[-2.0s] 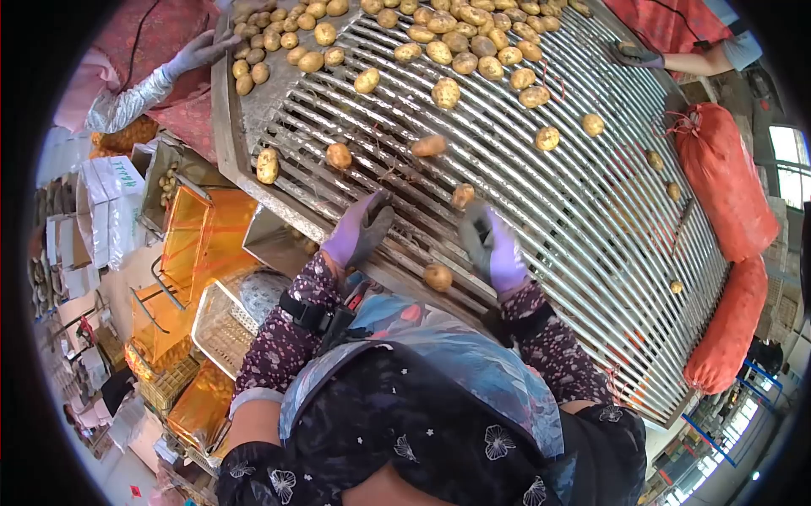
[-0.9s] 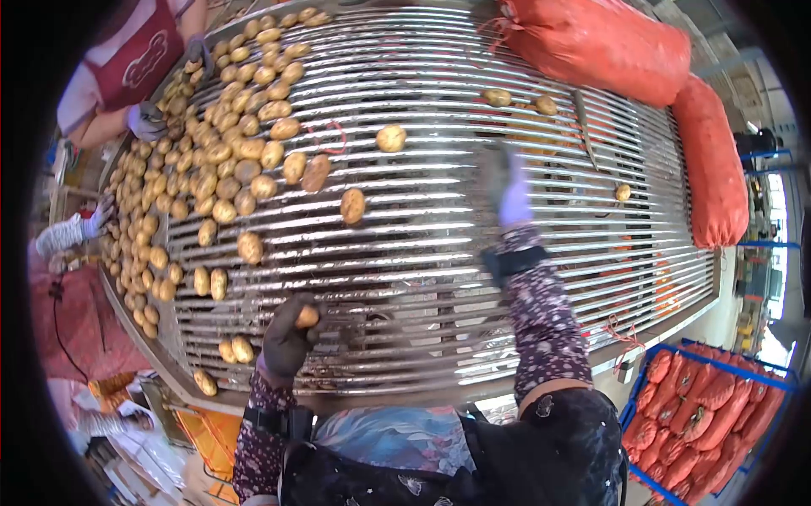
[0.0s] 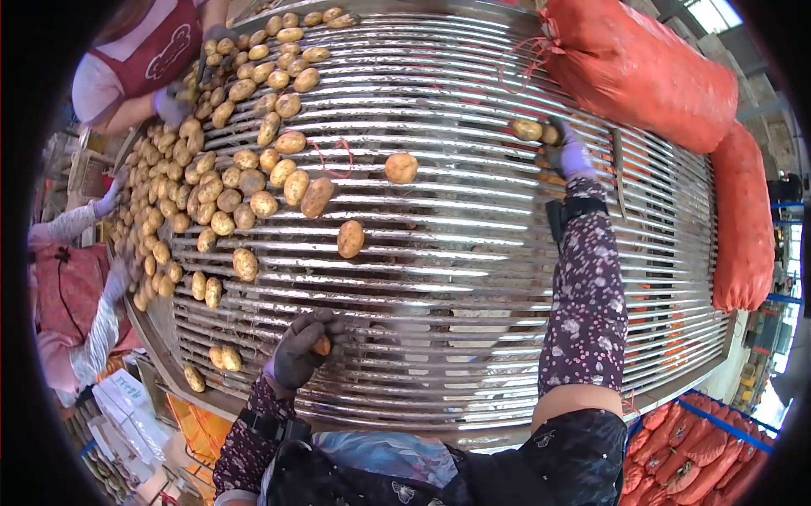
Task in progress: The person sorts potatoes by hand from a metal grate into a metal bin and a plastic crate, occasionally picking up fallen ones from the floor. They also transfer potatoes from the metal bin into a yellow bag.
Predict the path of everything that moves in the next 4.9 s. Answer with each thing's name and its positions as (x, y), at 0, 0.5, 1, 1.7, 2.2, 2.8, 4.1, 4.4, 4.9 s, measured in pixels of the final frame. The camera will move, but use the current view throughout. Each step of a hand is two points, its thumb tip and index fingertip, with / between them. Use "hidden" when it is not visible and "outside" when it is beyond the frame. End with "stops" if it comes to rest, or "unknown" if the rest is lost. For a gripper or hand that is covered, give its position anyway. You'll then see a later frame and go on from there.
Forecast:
small brown potato: (322, 345) (291, 354) (261, 384) (191, 430) (169, 414) hidden hidden hidden hidden
oval yellow potato: (526, 129) (331, 188) hidden hidden hidden hidden hidden hidden hidden
oval tan potato: (550, 133) (355, 226) hidden hidden hidden hidden hidden hidden hidden
left hand: (316, 325)/(332, 317) (265, 337)/(289, 322) (227, 377)/(243, 355) (174, 440)/(175, 428) (161, 431)/(159, 416) (262, 374)/(252, 352) (208, 342)/(210, 324) (227, 334)/(239, 318) (185, 360)/(198, 334)
right hand: (540, 147)/(545, 120) (373, 155)/(324, 178) (219, 332)/(214, 296) (250, 398)/(244, 383) (252, 389)/(249, 375) (246, 330)/(233, 316) (267, 188)/(271, 176) (259, 137)/(272, 117) (201, 344)/(194, 343)

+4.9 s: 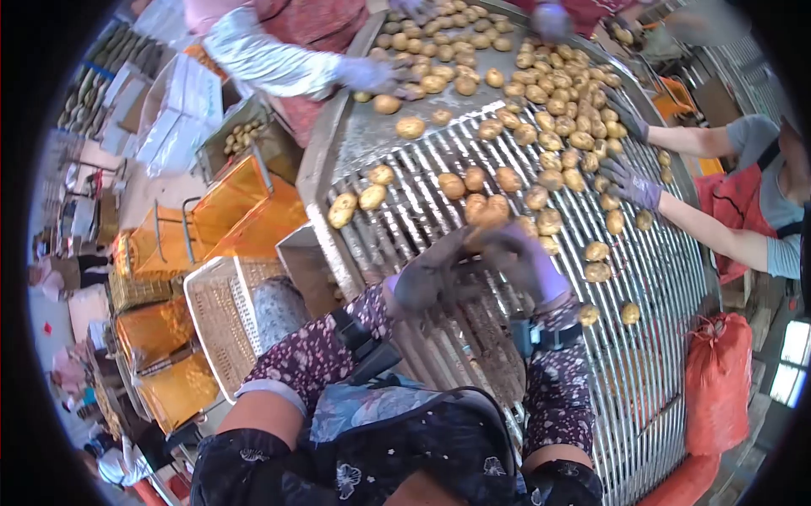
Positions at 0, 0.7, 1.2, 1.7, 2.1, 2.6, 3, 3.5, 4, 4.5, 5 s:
round tan potato: hidden hidden hidden (438, 229) (443, 251) (389, 273) (328, 270) (277, 274) hidden hidden hidden
round tan potato: hidden hidden hidden hidden (500, 198) (407, 254) (326, 244) (285, 250) hidden hidden hidden
left hand: (454, 240)/(481, 239) (299, 188)/(293, 169) (417, 242)/(425, 228) (435, 209)/(453, 212) (446, 227)/(468, 220) (391, 238)/(416, 238) (304, 236)/(336, 226) (248, 242)/(274, 234) (256, 173)/(255, 158) (395, 219)/(402, 199) (411, 224)/(412, 204)
right hand: (487, 256)/(479, 244) (470, 267)/(476, 249) (435, 117)/(433, 109) (541, 154)/(551, 152) (493, 202)/(499, 184) (447, 175)/(453, 168) (373, 206)/(368, 183) (336, 264)/(336, 237) (525, 276)/(532, 264) (561, 271)/(570, 259) (644, 287)/(649, 291)

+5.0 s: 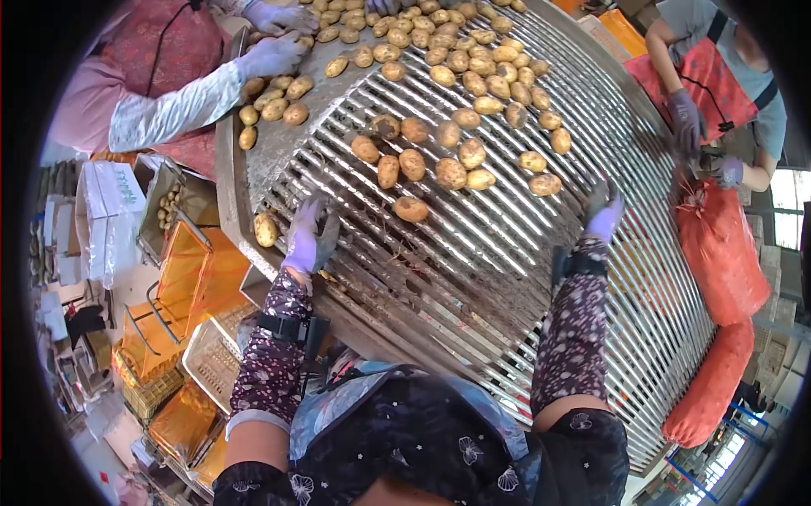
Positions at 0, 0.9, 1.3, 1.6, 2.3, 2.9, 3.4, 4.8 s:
round blemished potato: hidden (312, 254) (204, 317) (208, 323) hidden hidden hidden hidden
left hand: (334, 218)/(327, 198) (291, 243)/(319, 223) (179, 317)/(191, 295) (192, 314)/(204, 302) (362, 262)/(360, 233) (337, 202)/(331, 172) (364, 204)/(376, 185) (269, 244)/(257, 229)
right hand: (603, 181)/(611, 183) (325, 248)/(316, 208) (331, 272)/(325, 248) (321, 295)/(318, 279) (397, 259)/(393, 245) (446, 143)/(446, 133) (398, 187)/(391, 158) (416, 232)/(425, 209)

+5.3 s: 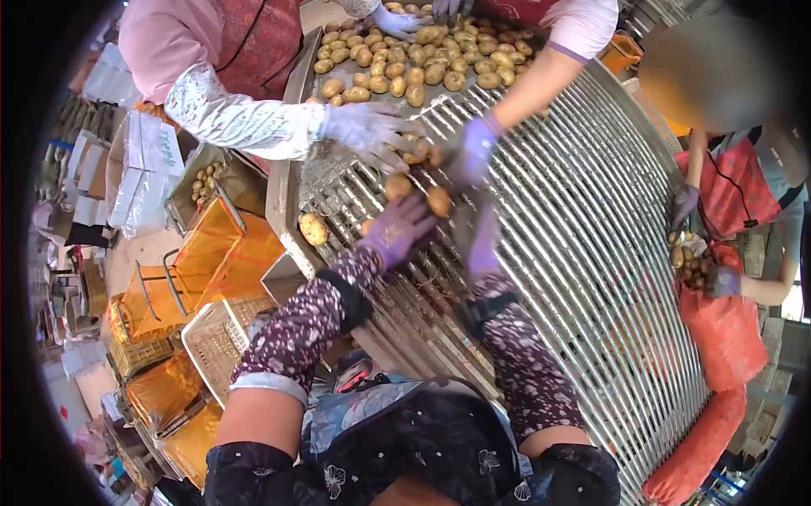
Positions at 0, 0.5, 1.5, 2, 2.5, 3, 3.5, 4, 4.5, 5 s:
spotted yellow potato: (313, 229) (321, 225) (340, 215) (339, 153) hidden hidden hidden hidden hidden hidden
long tan potato: hidden (297, 168) (297, 168) (297, 168) (308, 181) (319, 193) (328, 204) (334, 262) (360, 293) (342, 223)
left hand: (422, 238)/(436, 217) (332, 228)/(319, 201) (320, 192)/(347, 186) (351, 174)/(355, 165) (317, 163)/(310, 147) (325, 169)/(318, 159) (306, 195)/(331, 181) (285, 253)/(324, 233) (333, 298)/(352, 276) (338, 279)/(359, 262)
right hand: (465, 206)/(473, 189) (462, 261)/(479, 236) (448, 261)/(465, 241) (446, 265)/(462, 238) (448, 260)/(463, 238) (447, 262)/(463, 238) (445, 261)/(463, 234) (373, 274)/(362, 256) (350, 303)/(340, 293) (449, 271)/(450, 255)

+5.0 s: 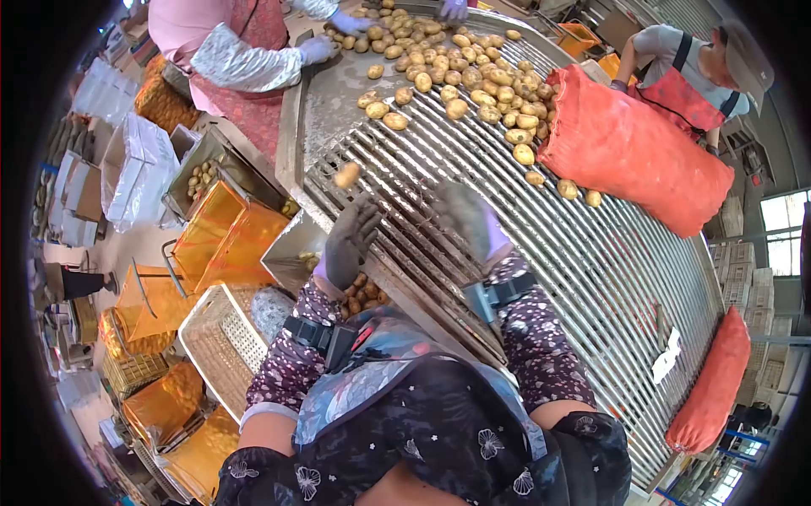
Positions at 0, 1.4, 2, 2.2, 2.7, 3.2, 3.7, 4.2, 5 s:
long tan potato: (346, 176) (317, 104) (317, 104) (317, 104) (317, 104) (317, 104) (317, 104) (317, 104) hidden
large oval potato: hidden hidden (420, 153) (431, 161) (404, 153) (345, 181) (197, 229) hidden hidden
large muddy potato: hidden hidden hidden (509, 149) (413, 133) (347, 154) (212, 220) hidden hidden
left hand: (351, 206)/(367, 198) (408, 178)/(424, 182) (413, 134)/(433, 137) (424, 134)/(442, 138) (389, 124)/(415, 124) (323, 155)/(352, 142) (200, 226)/(204, 226) (413, 203)/(410, 177) (377, 189)/(367, 167)
right hand: (448, 188)/(445, 189) (486, 82)/(498, 72) (530, 83)/(541, 73) (530, 104)/(524, 91) (459, 84)/(465, 74) (404, 119)/(404, 116) (366, 215)/(358, 197) (474, 206)/(474, 195) (494, 177)/(504, 148)

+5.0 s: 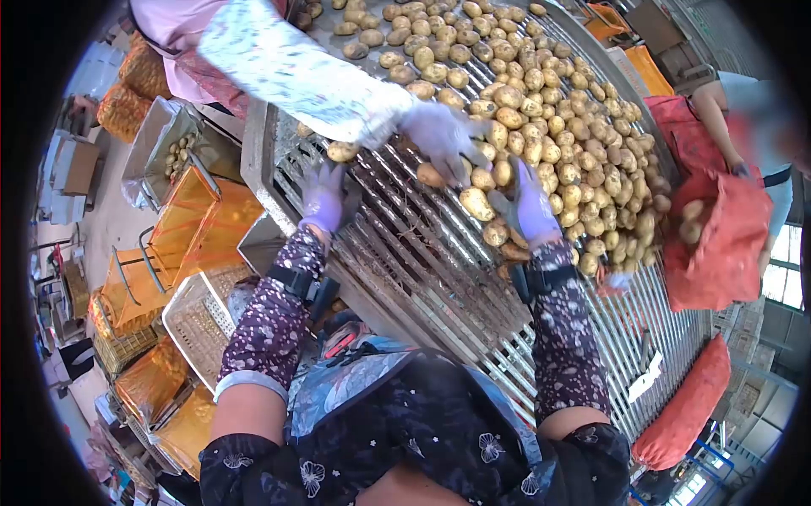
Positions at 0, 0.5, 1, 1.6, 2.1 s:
smooth golden potato: (476, 204) (404, 228) (354, 252) (197, 243) (117, 308)
oval golden potato: hidden (471, 200) (402, 205) (181, 226) (108, 299)
left hand: (356, 189)/(345, 162) (380, 196)/(417, 202) (318, 225)/(350, 197) (174, 238)/(188, 219) (114, 305)/(118, 292)
right hand: (494, 191)/(512, 156) (455, 202)/(473, 183) (386, 231)/(398, 191) (328, 271)/(325, 249) (344, 273)/(346, 251)

